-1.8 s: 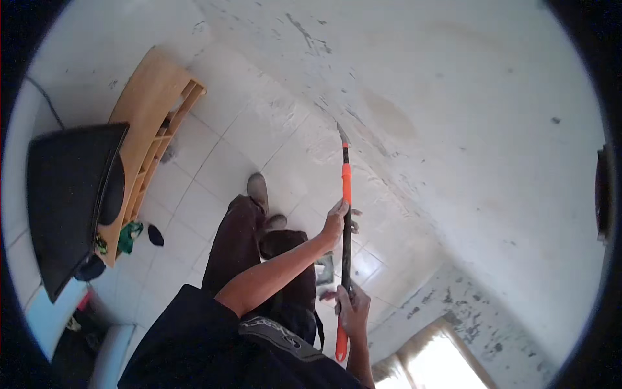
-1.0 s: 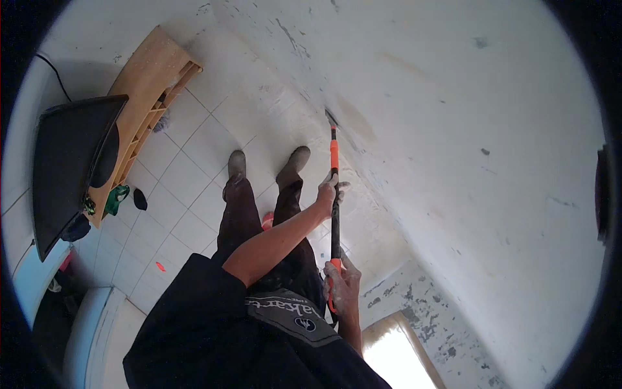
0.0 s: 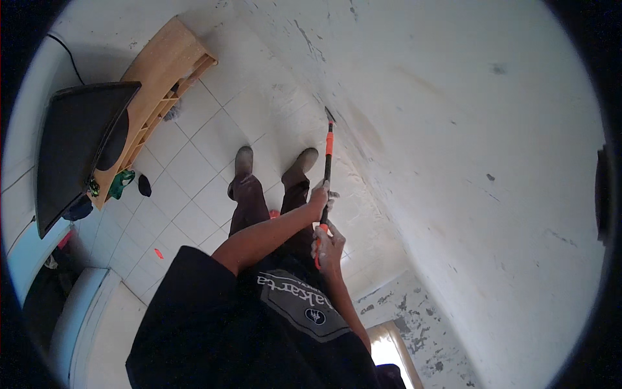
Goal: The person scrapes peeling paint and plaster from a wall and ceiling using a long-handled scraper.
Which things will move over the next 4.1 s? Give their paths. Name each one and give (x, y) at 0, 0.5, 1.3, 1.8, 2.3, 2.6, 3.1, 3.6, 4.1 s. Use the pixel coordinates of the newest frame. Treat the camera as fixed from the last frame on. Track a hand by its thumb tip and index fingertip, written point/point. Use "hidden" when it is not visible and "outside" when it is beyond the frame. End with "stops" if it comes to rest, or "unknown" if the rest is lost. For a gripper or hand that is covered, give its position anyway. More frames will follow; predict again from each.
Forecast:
orange and black long-handled scraper: (328, 160) (336, 165) (300, 150) (296, 176) (294, 195) (276, 179) (244, 148) (242, 156) (241, 148)
left hand: (329, 184)/(331, 183) (339, 186)/(340, 185) (306, 143)/(316, 147) (303, 187)/(308, 182) (219, 152)/(221, 148) (198, 137)/(201, 136) (163, 80)/(151, 79) (245, 34)/(241, 19) (151, 57)/(138, 65)
right hand: (318, 230)/(318, 223) (329, 233)/(329, 233) (349, 270)/(340, 256) (305, 239)/(313, 236) (300, 247)/(304, 256) (284, 228)/(290, 237) (237, 187)/(236, 203) (227, 188)/(226, 196) (226, 179)/(224, 188)

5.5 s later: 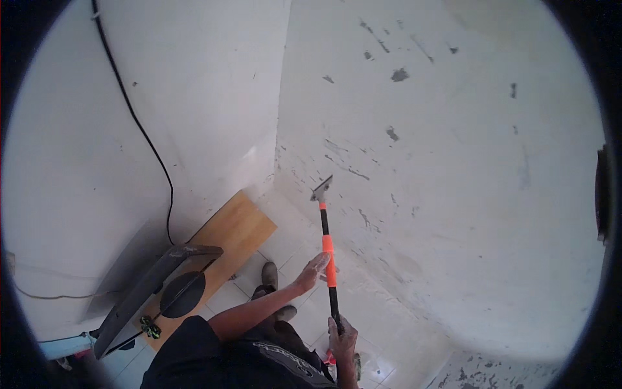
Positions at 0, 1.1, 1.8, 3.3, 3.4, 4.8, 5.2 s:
orange and black long-handled scraper: (331, 280) (360, 234) (384, 177) (374, 120) (401, 152) (395, 167) (401, 163)
left hand: (325, 255)/(329, 255) (352, 190)/(366, 191) (375, 121)/(391, 125) (355, 63)/(369, 79) (385, 96)/(396, 112) (385, 118)/(399, 129) (387, 116)/(404, 131)
right hand: (332, 320)/(333, 320) (356, 334)/(356, 337) (380, 330)/(389, 296) (392, 274)/(395, 242) (404, 298)/(410, 267) (396, 307)/(411, 284) (400, 324)/(405, 290)

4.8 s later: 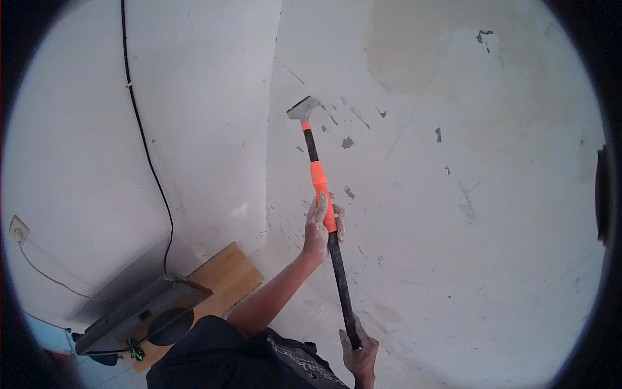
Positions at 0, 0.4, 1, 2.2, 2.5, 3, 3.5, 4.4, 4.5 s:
orange and black long-handled scraper: (330, 226) (335, 223) (339, 219) (342, 221) (330, 218) (339, 226) (323, 214) (311, 189) (311, 190)
left hand: (316, 193)/(333, 199) (323, 191)/(340, 200) (327, 184)/(341, 196) (332, 186)/(343, 199) (318, 181)/(328, 195) (333, 191)/(344, 205) (316, 178)/(328, 193) (305, 156)/(316, 171) (305, 156)/(316, 171)
right hand: (343, 333)/(356, 316) (341, 342)/(347, 318) (352, 338)/(357, 313) (350, 330)/(358, 309) (336, 329)/(346, 305) (342, 336)/(351, 315) (330, 321)/(340, 300) (322, 306)/(334, 283) (323, 307)/(334, 284)

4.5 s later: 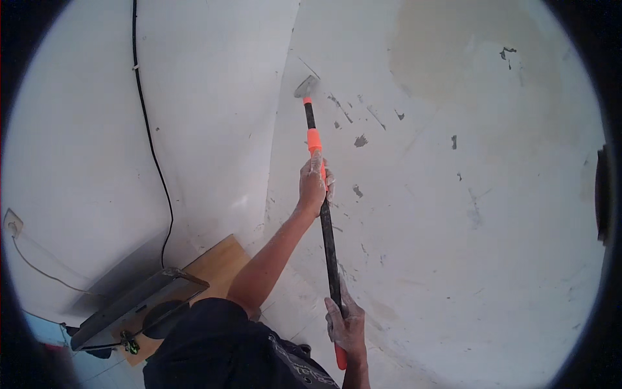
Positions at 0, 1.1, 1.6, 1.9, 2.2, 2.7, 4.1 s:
orange and black long-handled scraper: (323, 189) (331, 195) (314, 175) (339, 198) (361, 224) (353, 199) (377, 212)
left hand: (318, 154)/(327, 169) (321, 152)/(331, 168) (308, 137)/(318, 152) (333, 154)/(342, 167) (362, 180)/(367, 194) (352, 161)/(357, 175) (367, 189)/(373, 193)
right hand: (330, 307)/(341, 284) (332, 307)/(344, 286) (323, 287)/(334, 264) (345, 314)/(354, 292) (357, 333)/(365, 314) (358, 317)/(366, 297) (399, 343)/(388, 345)

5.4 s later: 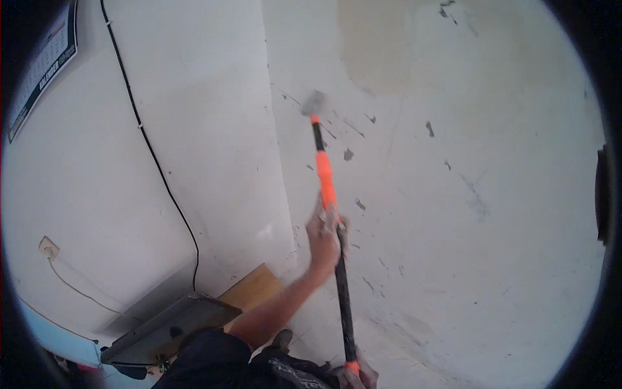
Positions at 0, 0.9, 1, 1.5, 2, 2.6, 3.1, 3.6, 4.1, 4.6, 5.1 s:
orange and black long-handled scraper: (333, 222) (364, 310) (368, 314) (343, 339) (360, 318) (357, 296) (320, 233) (308, 197) (294, 186) (285, 175) (283, 169)
left hand: (331, 199)/(330, 187) (342, 288)/(350, 269) (323, 255)/(331, 238) (334, 103)/(317, 75) (332, 97)/(313, 71) (315, 140)/(309, 122) (291, 249)/(305, 252) (281, 294)/(291, 284) (263, 276)/(275, 278) (254, 266)/(263, 270) (257, 257)/(257, 265)
right hand: (355, 364)/(348, 358) (351, 332)/(354, 323) (355, 332)/(353, 332) (331, 349)/(323, 357) (349, 326)/(344, 332) (335, 313)/(338, 306) (308, 251)/(328, 230) (280, 210)/(301, 192) (272, 195)/(290, 177) (260, 178)/(281, 155) (265, 163)/(282, 149)

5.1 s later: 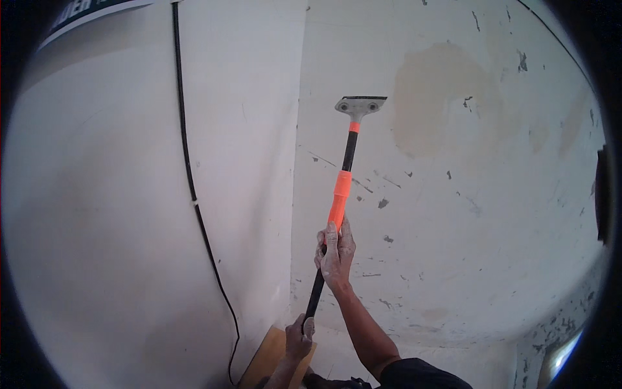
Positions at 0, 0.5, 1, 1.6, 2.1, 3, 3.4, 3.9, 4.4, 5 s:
orange and black long-handled scraper: (333, 228) (332, 204) (336, 212) (337, 130) (331, 237) (328, 235) (321, 246) (327, 243) (319, 244) (314, 225)
left hand: (312, 318)/(310, 325) (311, 293)/(310, 300) (315, 307)/(312, 307) (311, 257)/(311, 273) (311, 305)/(311, 319) (308, 319)/(306, 329) (301, 329)/(301, 334) (311, 323)/(308, 333) (307, 320)/(304, 330) (306, 305)/(304, 319)
right hand: (332, 225)/(336, 209) (331, 196)/(338, 183) (333, 198)/(349, 182) (335, 119)/(349, 102) (329, 221)/(345, 204) (326, 224)/(344, 207) (319, 231)/(337, 213) (324, 227)/(341, 208) (314, 227)/(330, 208) (308, 213)/(324, 193)

